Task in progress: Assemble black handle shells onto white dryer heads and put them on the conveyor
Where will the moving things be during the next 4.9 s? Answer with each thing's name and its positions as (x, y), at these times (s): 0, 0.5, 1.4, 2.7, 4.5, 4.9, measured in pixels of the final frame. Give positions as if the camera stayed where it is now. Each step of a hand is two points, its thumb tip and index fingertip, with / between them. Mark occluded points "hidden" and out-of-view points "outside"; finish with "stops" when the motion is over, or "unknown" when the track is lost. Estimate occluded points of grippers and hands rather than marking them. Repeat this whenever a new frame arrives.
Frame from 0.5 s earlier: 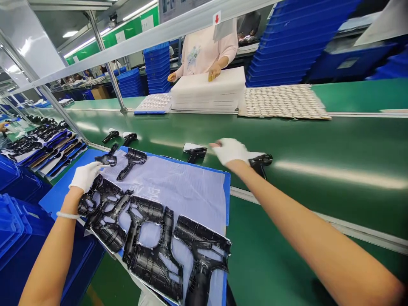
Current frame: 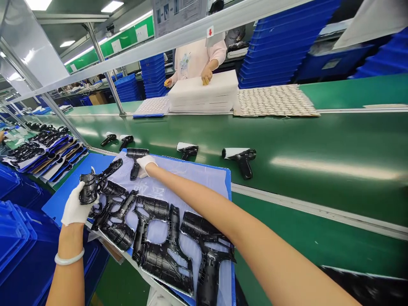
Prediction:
black and white dryer half shell: (121, 176) (142, 208) (218, 213) (220, 243) (232, 256) (216, 244)
black and white dryer half shell: (146, 175) (167, 207) (216, 231) (222, 262) (231, 280) (213, 266)

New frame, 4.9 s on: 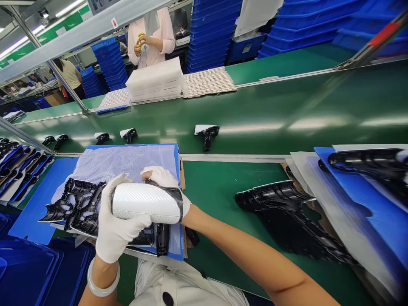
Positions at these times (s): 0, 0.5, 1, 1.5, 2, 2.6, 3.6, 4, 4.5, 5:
black and white dryer half shell: (148, 194) (147, 192) (151, 199) (155, 198) (153, 207) (207, 123) (135, 136) stops
black and white dryer half shell: (148, 208) (146, 204) (149, 208) (153, 208) (150, 215) (207, 124) (135, 136) stops
black and white dryer half shell: (144, 236) (144, 236) (144, 236) (144, 236) (144, 236) (144, 236) hidden hidden (128, 212) (153, 181)
black and white dryer half shell: (163, 236) (163, 236) (163, 236) (163, 236) (163, 236) (163, 236) (169, 189) (144, 189) (124, 213) (143, 197)
left hand: (150, 212)/(121, 178) (149, 200)/(115, 174) (155, 216)/(118, 175) (158, 218)/(122, 176) (118, 185)/(131, 181) (128, 250)/(135, 237) unknown
right hand: (146, 184)/(143, 186) (149, 172)/(143, 173) (154, 165)/(151, 157) (159, 172)/(151, 183) (149, 180)/(145, 180) (206, 127)/(209, 134) (180, 196)/(179, 199) (172, 199)/(164, 188) (163, 205)/(145, 200) (153, 213)/(146, 212)

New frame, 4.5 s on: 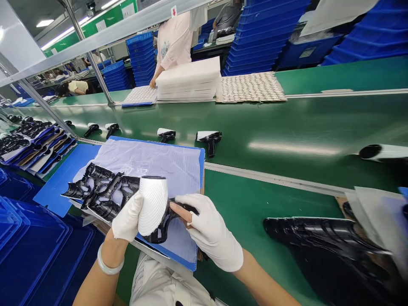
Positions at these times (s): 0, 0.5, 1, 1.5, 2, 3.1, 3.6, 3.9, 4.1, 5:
black and white dryer half shell: (150, 208) (182, 183) (165, 222) (177, 197) (175, 199) (198, 204) (188, 201) (193, 206) (195, 209) (210, 214)
black and white dryer half shell: (156, 209) (182, 198) (170, 220) (182, 206) (178, 211) (207, 222) (190, 218) (197, 223) (198, 223) (212, 224)
left hand: (139, 191)/(160, 190) (150, 202)/(161, 180) (177, 234)/(156, 183) (154, 215)/(148, 177) (176, 222)/(149, 179) (184, 229)/(152, 178) (152, 197)/(148, 175) (177, 220)/(153, 177) (182, 226)/(154, 177) (179, 224)/(156, 177)
right hand: (187, 210)/(168, 200) (178, 216)/(165, 212) (170, 215)/(159, 237) (188, 231)/(174, 240) (166, 251)/(169, 243) unknown

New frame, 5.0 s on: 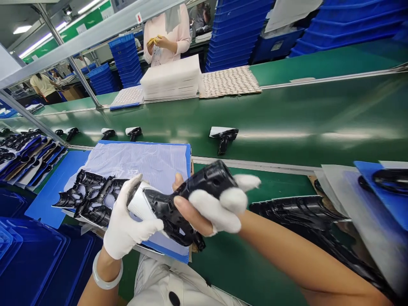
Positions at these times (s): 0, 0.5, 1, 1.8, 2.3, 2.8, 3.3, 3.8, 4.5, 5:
black and white dryer half shell: (172, 206) (152, 192) (176, 129) (147, 136) stops
black and white dryer half shell: (170, 214) (150, 198) (176, 129) (147, 136) stops
black and white dryer half shell: (97, 211) (97, 211) (97, 211) (86, 222) (91, 198) (126, 188) (137, 185) (140, 182) (142, 184) (139, 191)
black and white dryer half shell: (119, 186) (119, 186) (119, 186) (122, 187) (130, 195) (125, 196) (123, 202) (121, 198) (128, 200) (126, 199)
left hand: (162, 219)/(141, 177) (117, 180)/(132, 180) (84, 196)/(83, 195) (79, 216)/(73, 209) (77, 193)/(91, 188) (120, 192)/(130, 179) (120, 191)/(135, 180) (116, 192)/(126, 177) (118, 196)/(125, 176) (126, 236)/(122, 177)

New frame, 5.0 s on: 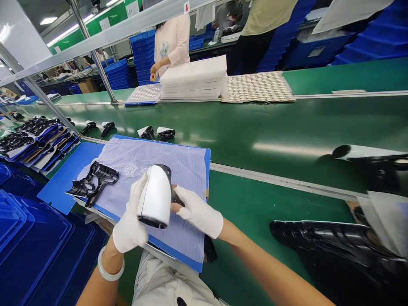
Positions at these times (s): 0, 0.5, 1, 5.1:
black and white dryer half shell: (157, 191) (163, 221) (170, 195) hidden
black and white dryer half shell: (156, 200) (166, 217) (173, 203) hidden
left hand: (148, 238)/(143, 175) (170, 233)/(150, 182) (147, 207)/(141, 177) (73, 193)/(71, 192)
right hand: (165, 203)/(165, 198) (161, 202)/(169, 239) (176, 231)/(172, 240) unknown

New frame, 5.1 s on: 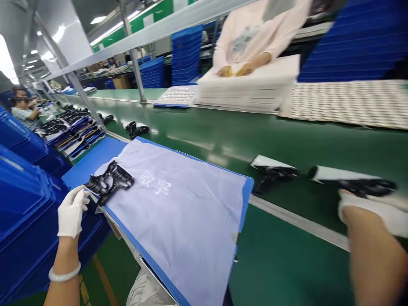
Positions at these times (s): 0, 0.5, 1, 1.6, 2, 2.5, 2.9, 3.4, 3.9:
black and white dryer half shell: (97, 184) hidden hidden (118, 196) (152, 212) (158, 226) (157, 225) (167, 228) (177, 265)
black and white dryer half shell: (119, 178) (119, 178) (137, 186) (174, 190) (193, 207) (163, 229) (161, 229) (171, 234) (182, 268)

